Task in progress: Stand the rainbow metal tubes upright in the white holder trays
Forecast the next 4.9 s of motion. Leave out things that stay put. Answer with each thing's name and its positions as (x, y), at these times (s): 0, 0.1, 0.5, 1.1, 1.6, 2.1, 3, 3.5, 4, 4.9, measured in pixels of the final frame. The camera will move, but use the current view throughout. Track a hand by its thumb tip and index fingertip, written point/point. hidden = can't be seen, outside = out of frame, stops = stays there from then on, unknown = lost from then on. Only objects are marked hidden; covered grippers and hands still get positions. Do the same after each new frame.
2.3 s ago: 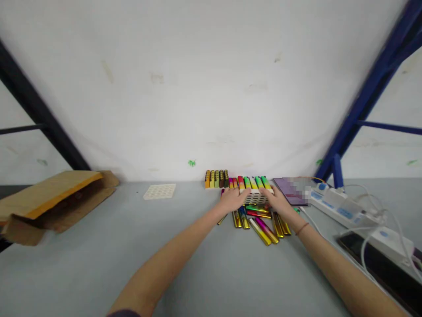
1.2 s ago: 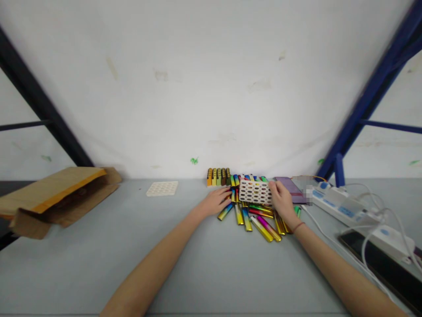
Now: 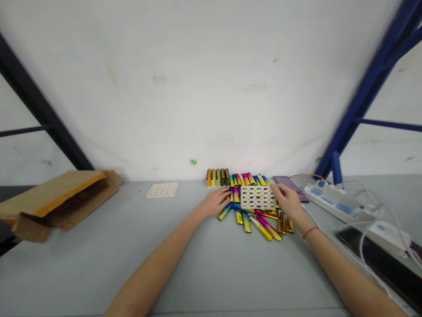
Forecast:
white perforated holder tray: (258, 197) (259, 197) (258, 198) (259, 197) (264, 190) (262, 191) (261, 193) (259, 195) (258, 196) (256, 192)

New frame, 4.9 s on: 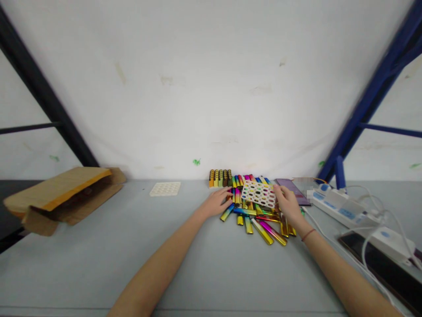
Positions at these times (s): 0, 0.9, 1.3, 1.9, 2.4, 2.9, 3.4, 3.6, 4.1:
white perforated holder tray: (258, 194) (196, 176) (197, 180) (197, 183) stops
white perforated holder tray: (166, 188) (166, 188) (166, 188) (167, 183) (174, 183) (173, 183) (173, 183) (175, 183) (169, 192)
blue and gold metal tube: (245, 211) (245, 211) (245, 211) (245, 211) (245, 211) (245, 211) (245, 211) (239, 208) (244, 200)
left hand: (232, 201)/(234, 196) (192, 180)/(186, 171) (191, 179)/(189, 173) (175, 190)/(174, 183) (199, 188)/(200, 182) (228, 213)/(232, 205) (213, 204)/(218, 200) (175, 186)/(177, 178) (168, 201)/(166, 200)
right hand: (272, 185)/(274, 194) (261, 200)/(257, 189) (262, 200)/(258, 194) (262, 201)/(257, 198) (253, 210)/(255, 209) (254, 212)/(254, 210) (252, 211)/(249, 206) (244, 210)/(242, 210) (248, 205)/(242, 202)

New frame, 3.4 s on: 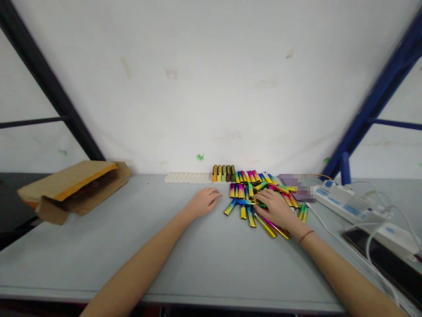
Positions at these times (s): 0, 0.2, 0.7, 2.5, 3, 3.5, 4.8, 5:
white perforated holder tray: (177, 177) (179, 177) (174, 185) (216, 197) stops
blue and gold metal tube: (246, 203) (243, 202) (248, 194) (263, 197) (265, 196) (259, 196) (203, 187) (203, 187)
left hand: (216, 198)/(221, 195) (179, 180)/(180, 172) (173, 194)/(170, 193) (211, 205)/(209, 191) (211, 205)/(209, 191) (209, 207)/(205, 189) stops
right hand: (255, 205)/(252, 200) (247, 205)/(245, 204) (251, 199)/(246, 196) (263, 188)/(262, 200) (265, 188)/(264, 198) (257, 184)/(255, 198) (235, 195)/(231, 199) (239, 207)/(235, 207)

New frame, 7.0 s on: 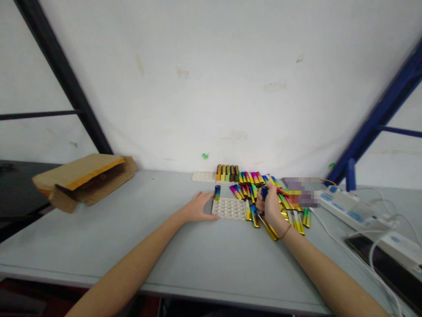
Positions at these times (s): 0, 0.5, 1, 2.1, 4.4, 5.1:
blue and gold metal tube: (264, 193) (263, 193) hidden (217, 196) stops

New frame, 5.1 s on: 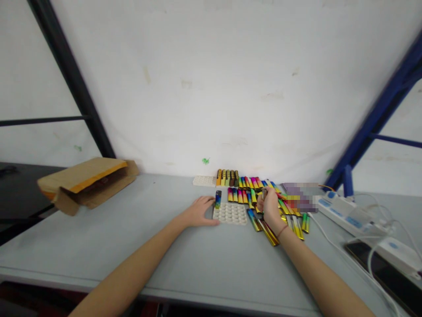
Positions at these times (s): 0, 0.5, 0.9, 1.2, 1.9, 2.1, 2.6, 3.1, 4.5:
white perforated holder tray: (230, 213) (230, 213) (227, 215) (225, 216) (222, 210) (220, 209) (219, 211) (204, 203) (216, 208)
silver and gold metal tube: (265, 194) (243, 199) (224, 204) (219, 207) (207, 204) stops
pink and gold metal tube: (230, 195) (230, 195) (230, 195) (230, 195) (230, 195) (230, 195) (230, 194) (230, 202) (247, 197)
left hand: (218, 225)/(219, 202) (218, 224)/(219, 202) (219, 225)/(220, 202) (219, 225)/(220, 202) (210, 222)/(209, 205) (208, 221)/(207, 205) (206, 223)/(206, 204) (193, 216)/(191, 199) (204, 221)/(202, 202)

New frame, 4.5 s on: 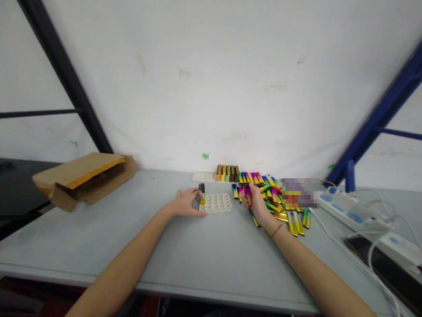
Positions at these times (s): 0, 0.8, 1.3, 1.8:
white perforated holder tray: (216, 203) (222, 205) (229, 210) (231, 209)
left hand: (204, 216)/(202, 198) (211, 219)/(208, 199) (216, 224)/(215, 202) (219, 222)/(217, 200)

